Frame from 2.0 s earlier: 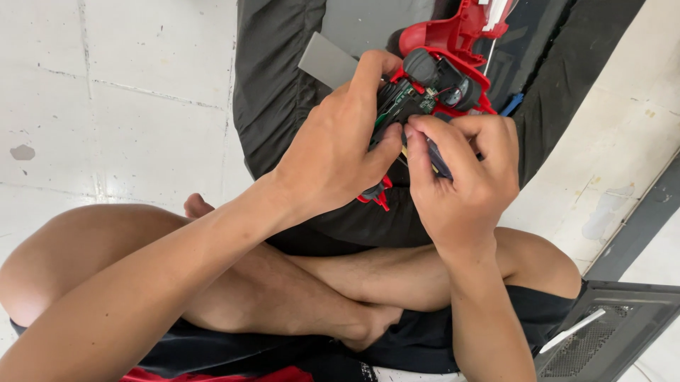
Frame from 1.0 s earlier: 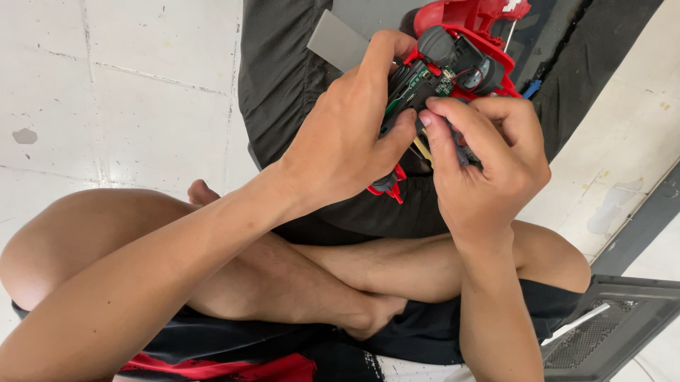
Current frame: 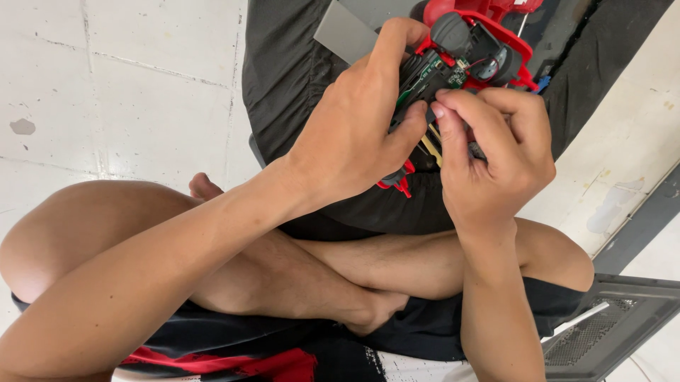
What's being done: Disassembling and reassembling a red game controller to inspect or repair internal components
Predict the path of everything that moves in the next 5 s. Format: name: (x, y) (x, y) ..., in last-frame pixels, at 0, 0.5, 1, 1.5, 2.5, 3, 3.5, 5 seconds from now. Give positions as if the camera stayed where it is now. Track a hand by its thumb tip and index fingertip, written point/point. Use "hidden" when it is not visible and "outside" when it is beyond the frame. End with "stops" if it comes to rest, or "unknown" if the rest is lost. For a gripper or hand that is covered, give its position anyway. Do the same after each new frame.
opened red game controller: (427, 90) (426, 90) (427, 96) (430, 98) (403, 40) (406, 40) (409, 45) (407, 55)
screwdriver with clear purple handle and red collar: hidden hidden hidden hidden (449, 133) (484, 125) (544, 117) (492, 126)
left hand: (415, 107)/(425, 51) (412, 108)/(422, 52) (410, 112)/(426, 59) (416, 114)/(428, 61) (382, 35)/(339, 41) (386, 40)/(346, 42) (390, 47)/(356, 44) (395, 63)/(369, 42)
right hand: (451, 93)/(446, 94) (456, 95)/(441, 93) (448, 98)/(437, 103) (443, 97)/(454, 106) (449, 140)/(456, 123) (490, 127)/(488, 119) (547, 120)/(556, 107) (491, 122)/(504, 113)

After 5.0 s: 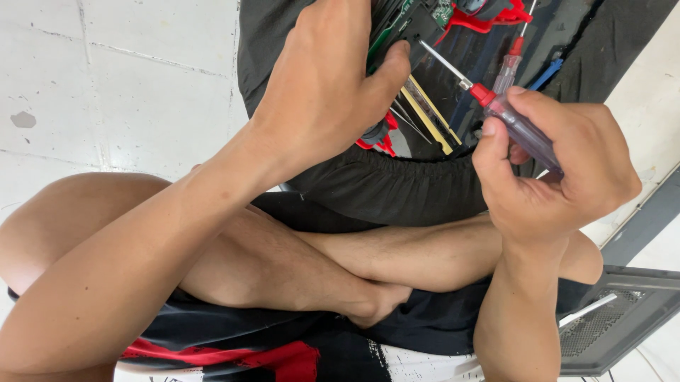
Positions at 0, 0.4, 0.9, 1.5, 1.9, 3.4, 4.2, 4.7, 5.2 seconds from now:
opened red game controller: (410, 36) (408, 38) (408, 45) (407, 45) (407, 44) (407, 46) (407, 47) (403, 47) (408, 54)
screwdriver with clear purple handle and red collar: (501, 111) (495, 112) (486, 119) (479, 122) (482, 118) (488, 118) (486, 118) (480, 115) (483, 121)
left hand: (398, 46)/(370, 23) (398, 49)/(372, 22) (396, 59)/(386, 20) (393, 58)/(377, 32) (392, 56)/(373, 31) (396, 57)/(375, 35) (396, 59)/(375, 36) (392, 59)/(371, 40) (396, 65)/(378, 44)
right hand: (500, 107)/(514, 98) (493, 109)/(507, 99) (490, 114)/(498, 103) (462, 124)/(497, 120) (470, 124)/(506, 115) (487, 118)/(503, 118) (479, 118)/(501, 118) (480, 126)/(500, 123) (470, 130)/(517, 115)

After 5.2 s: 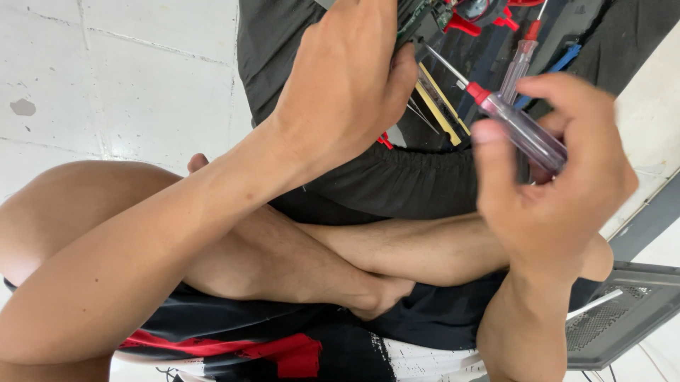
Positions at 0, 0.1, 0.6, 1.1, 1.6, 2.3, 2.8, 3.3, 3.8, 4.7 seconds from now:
opened red game controller: (416, 36) (413, 29) (418, 30) (416, 26) (411, 23) (411, 27) (414, 30) (420, 35) stops
screwdriver with clear purple handle and red collar: (496, 108) (489, 106) (508, 99) (491, 107) (490, 103) (494, 103) (491, 109) (523, 112) (509, 108) (496, 110)
right hand: (482, 118)/(532, 101) (480, 118)/(531, 110) (526, 106)/(526, 104) (489, 120)/(527, 116) (489, 120)/(526, 108) (493, 114)/(532, 98) (491, 120)/(537, 119) (519, 121)/(546, 111) (510, 111)/(528, 104) (498, 121)/(521, 111)

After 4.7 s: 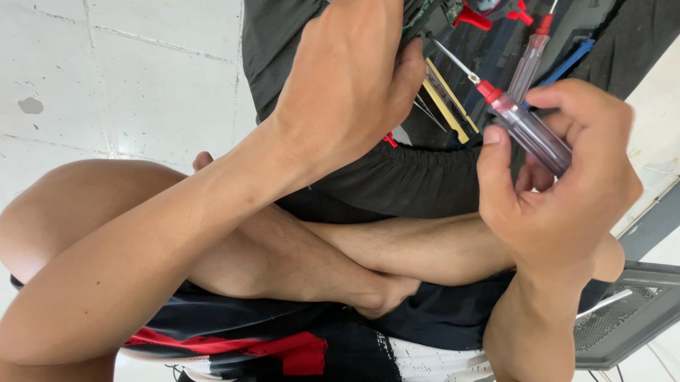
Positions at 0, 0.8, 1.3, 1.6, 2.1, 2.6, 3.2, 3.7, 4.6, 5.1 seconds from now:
opened red game controller: (425, 30) (426, 41) (429, 37) (422, 37) (426, 45) (428, 50) (431, 50) (430, 42) (426, 46) (430, 51)
screwdriver with clear purple handle and red collar: (506, 107) (496, 123) (502, 117) (494, 118) (495, 124) (497, 125) (496, 127) (494, 126) (489, 131) (499, 124)
left hand: (412, 46)/(394, 17) (413, 53)/(400, 28) (414, 53)/(402, 31) (409, 52)/(395, 35) (415, 59)/(400, 42) (414, 64)/(407, 37) (415, 62)/(406, 40) (417, 59)/(407, 40) (412, 59)/(399, 41) (406, 65)/(415, 28)
right hand: (508, 118)/(531, 108) (506, 113)/(513, 134) (510, 104)/(509, 140) (486, 117)/(512, 119) (490, 131)/(510, 121) (493, 116)/(506, 127) (498, 115)/(501, 139) (505, 113)/(512, 136) (471, 132)/(506, 120) (484, 120)/(503, 118)

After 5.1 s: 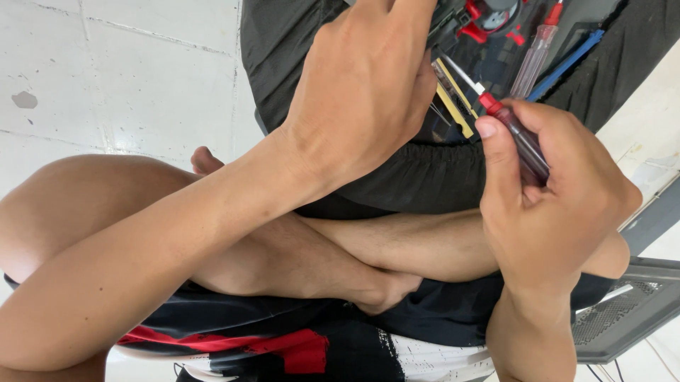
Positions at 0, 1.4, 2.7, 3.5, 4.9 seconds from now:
opened red game controller: (436, 41) (429, 20) (489, 79) (507, 95) (504, 100)
screwdriver with clear purple handle and red collar: (506, 118) (501, 111) (547, 129) (555, 125) (557, 136)
left hand: (410, 56)/(421, 18) (411, 17)/(377, 16) (461, 80)/(493, 20) (505, 106)/(562, 21) (526, 101)/(551, 12)
right hand: (491, 114)/(511, 111) (511, 100)/(507, 107) (490, 109)/(542, 103) (496, 121)/(523, 121) (503, 135)/(529, 135)

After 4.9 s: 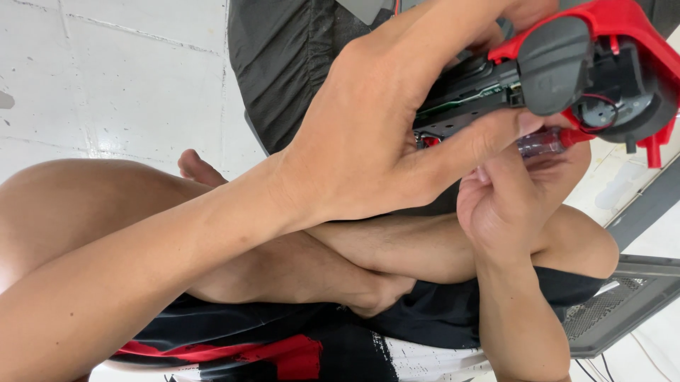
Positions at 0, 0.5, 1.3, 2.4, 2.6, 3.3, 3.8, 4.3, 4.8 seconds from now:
opened red game controller: (491, 106) (489, 99) (493, 99) (496, 91) (500, 87) (507, 95) (512, 100) stops
screwdriver with clear purple handle and red collar: (544, 141) (539, 141) (550, 145) (560, 139) (563, 137) (569, 140) (574, 143) stops
left hand: (513, 110)/(536, 21) (514, 102)/(531, 11) (475, 99)/(502, 0) (449, 109)/(494, 6) (441, 114)/(496, 18) (458, 116)/(492, 27) (471, 108)/(510, 1) (468, 121)/(523, 15) (463, 115)/(512, 14)
right hand: (491, 140)/(516, 141) (484, 130)/(516, 133) (497, 117)/(514, 122) (513, 106)/(526, 110) (521, 107)/(530, 109) (528, 116)/(537, 110) (530, 119)/(547, 113) (541, 120)/(549, 107) (530, 120)/(554, 111)

